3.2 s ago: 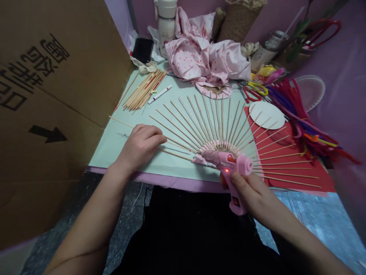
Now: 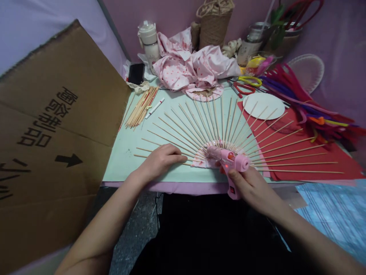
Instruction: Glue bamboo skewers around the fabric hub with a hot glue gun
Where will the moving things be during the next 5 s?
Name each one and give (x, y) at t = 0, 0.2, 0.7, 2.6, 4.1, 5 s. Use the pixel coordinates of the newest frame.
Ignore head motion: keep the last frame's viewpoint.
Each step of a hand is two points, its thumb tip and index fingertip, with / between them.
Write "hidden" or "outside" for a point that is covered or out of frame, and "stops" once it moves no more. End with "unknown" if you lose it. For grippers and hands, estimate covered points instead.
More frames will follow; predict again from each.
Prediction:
pink hot glue gun: (230, 160) (230, 161) (230, 162) (231, 161) (122, 157) (120, 158)
left hand: (181, 159)/(187, 160) (186, 161)/(187, 162) (188, 161)/(186, 164) (183, 168)/(191, 162) (108, 172)/(114, 162) (44, 150)/outside
right hand: (225, 165)/(212, 158) (224, 165)/(210, 151) (224, 166)/(211, 156) (229, 166)/(214, 152) (223, 181)/(216, 168) (222, 179)/(215, 171)

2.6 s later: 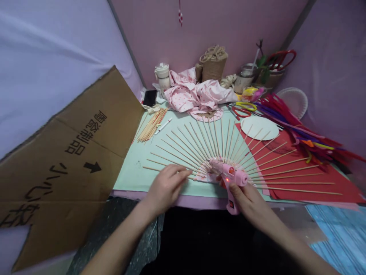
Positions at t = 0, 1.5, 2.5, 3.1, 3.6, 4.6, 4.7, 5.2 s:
pink hot glue gun: (230, 176) (134, 167) stops
left hand: (187, 180)/(194, 174) (120, 181)/(125, 172) (88, 156)/(48, 137) (70, 156)/(62, 138) (139, 135)/(138, 126) (187, 176)/(197, 176) (190, 175)/(199, 177) (194, 173)/(200, 176)
right hand: (227, 179)/(215, 167) (223, 194)/(217, 182) (223, 192)/(217, 184) (223, 194)/(217, 185) (228, 193)/(222, 183) (222, 190)/(215, 183) (219, 188)/(211, 180) (212, 184)/(204, 177)

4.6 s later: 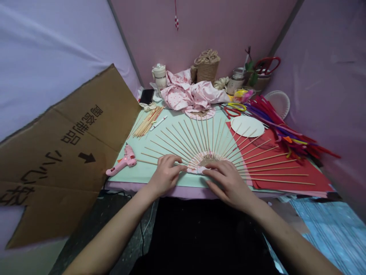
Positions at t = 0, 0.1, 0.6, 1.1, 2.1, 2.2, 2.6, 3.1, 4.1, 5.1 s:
left hand: (177, 168)/(187, 168) (180, 168)/(189, 169) (184, 166)/(189, 169) (186, 167)/(190, 169) (186, 168)/(191, 170) (187, 168)/(191, 170) (187, 168)/(191, 170) (181, 162)/(189, 163) (188, 165)/(192, 168) (184, 162)/(190, 165)
right hand: (208, 180)/(202, 174) (205, 178)/(198, 172) (200, 175)/(193, 170) (199, 175)/(194, 171) (198, 176)/(194, 172) (198, 176)/(194, 171) (198, 175)/(193, 171) (203, 172)/(197, 166) (202, 175)/(196, 169) (199, 172)/(194, 168)

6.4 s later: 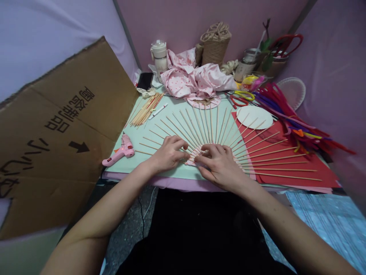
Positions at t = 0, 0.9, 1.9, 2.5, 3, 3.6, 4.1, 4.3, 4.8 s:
left hand: (184, 154)/(189, 158) (185, 155)/(189, 159) (185, 158)/(190, 162) (184, 159)/(189, 162) (179, 155)/(188, 155) (186, 153)/(191, 154) (192, 153)/(196, 154) stops
right hand: (199, 166)/(195, 161) (198, 165)/(195, 161) (199, 170)/(195, 164) (198, 169)/(196, 164) (197, 170)/(195, 164) (213, 157)/(208, 155) (201, 158)/(199, 158) (200, 159)/(198, 158) (197, 159)/(197, 159)

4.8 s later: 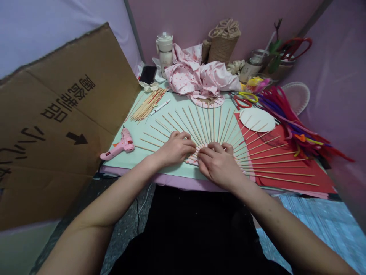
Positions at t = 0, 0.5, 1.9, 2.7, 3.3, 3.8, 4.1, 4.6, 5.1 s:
right hand: (198, 158)/(198, 158) (198, 159)/(198, 160) (200, 161)/(196, 160) (210, 153)/(210, 153) (206, 158)/(204, 156) (207, 158)/(205, 157) (207, 158)/(205, 157) (207, 158)/(205, 157) (205, 160)/(204, 157)

